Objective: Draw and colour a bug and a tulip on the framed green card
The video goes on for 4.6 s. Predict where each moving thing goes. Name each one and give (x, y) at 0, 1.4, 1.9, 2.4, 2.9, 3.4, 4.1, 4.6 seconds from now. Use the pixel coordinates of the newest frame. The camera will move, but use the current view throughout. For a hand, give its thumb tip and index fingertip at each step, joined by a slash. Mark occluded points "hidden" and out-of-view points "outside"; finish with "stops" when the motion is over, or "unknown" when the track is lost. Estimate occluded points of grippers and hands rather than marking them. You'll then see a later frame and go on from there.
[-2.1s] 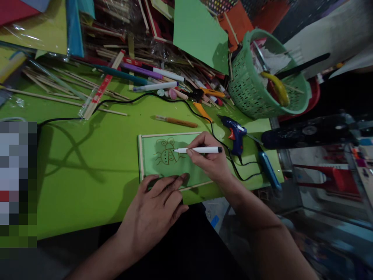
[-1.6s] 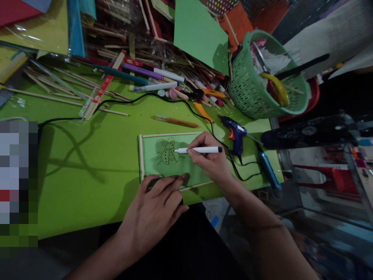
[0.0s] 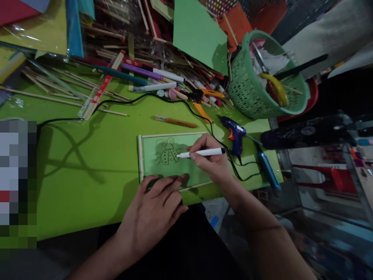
white marker with black ends: (201, 153) (201, 155) (199, 155) (194, 155) stops
right hand: (189, 154)/(194, 154) (189, 157)/(193, 156) (187, 157)/(192, 154) (183, 157)/(187, 154) (182, 157)/(185, 154) (181, 160)/(184, 157) (183, 157)/(187, 155) (181, 157)/(184, 155)

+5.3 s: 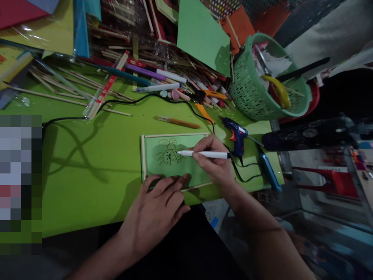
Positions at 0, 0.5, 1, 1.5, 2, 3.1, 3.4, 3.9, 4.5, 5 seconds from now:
white marker with black ends: (204, 154) (202, 156) (200, 156) (201, 156) (202, 157) (213, 153) (226, 163) (227, 225) (242, 273) (240, 273)
left hand: (187, 201)/(182, 199) (186, 201)/(181, 200) (186, 201)/(182, 199) (186, 201)/(181, 200) (187, 200)/(181, 198) (186, 203)/(183, 200) (170, 197)/(175, 189) (166, 211)/(165, 201) (181, 253)/(184, 232) (194, 270)/(201, 246)
right hand: (192, 155)/(196, 153) (191, 156)/(194, 155) (189, 156)/(192, 155) (190, 156)/(193, 156) (191, 157)/(194, 157) (203, 151)/(207, 150) (219, 164)/(220, 158) (227, 234)/(219, 214) outside/(229, 262) outside/(229, 279)

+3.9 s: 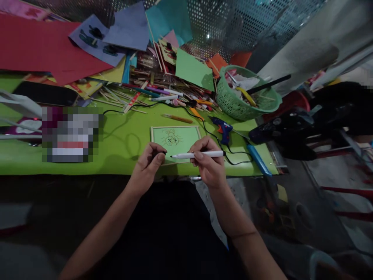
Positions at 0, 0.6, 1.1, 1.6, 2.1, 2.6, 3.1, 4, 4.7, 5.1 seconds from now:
white marker with black ends: (198, 155) (209, 183) (211, 191) (151, 107) hidden hidden hidden (138, 107) stops
orange-yellow pen: (177, 118) (177, 118) (177, 118) (177, 118) (177, 118) (172, 116) (192, 113) (195, 114) (203, 107) (197, 113)
wood-framed green card: (176, 144) (176, 144) (176, 144) (176, 144) (176, 144) (176, 144) (176, 144) hidden (174, 124) (176, 122)
left hand: (164, 153)/(164, 153) (170, 167)/(175, 168) (176, 170)/(183, 168) (137, 101)/(143, 108) (156, 113)/(162, 104) (168, 118)/(167, 122) (151, 109)/(155, 106) unknown
right hand: (195, 152)/(195, 153) (196, 171)/(197, 170) (196, 179)/(197, 180) (183, 122)/(183, 111) (180, 118)/(177, 116) (175, 117)/(173, 116) (191, 119)/(191, 116) (197, 117)/(193, 115) (205, 112)/(201, 107) (197, 117)/(195, 112)

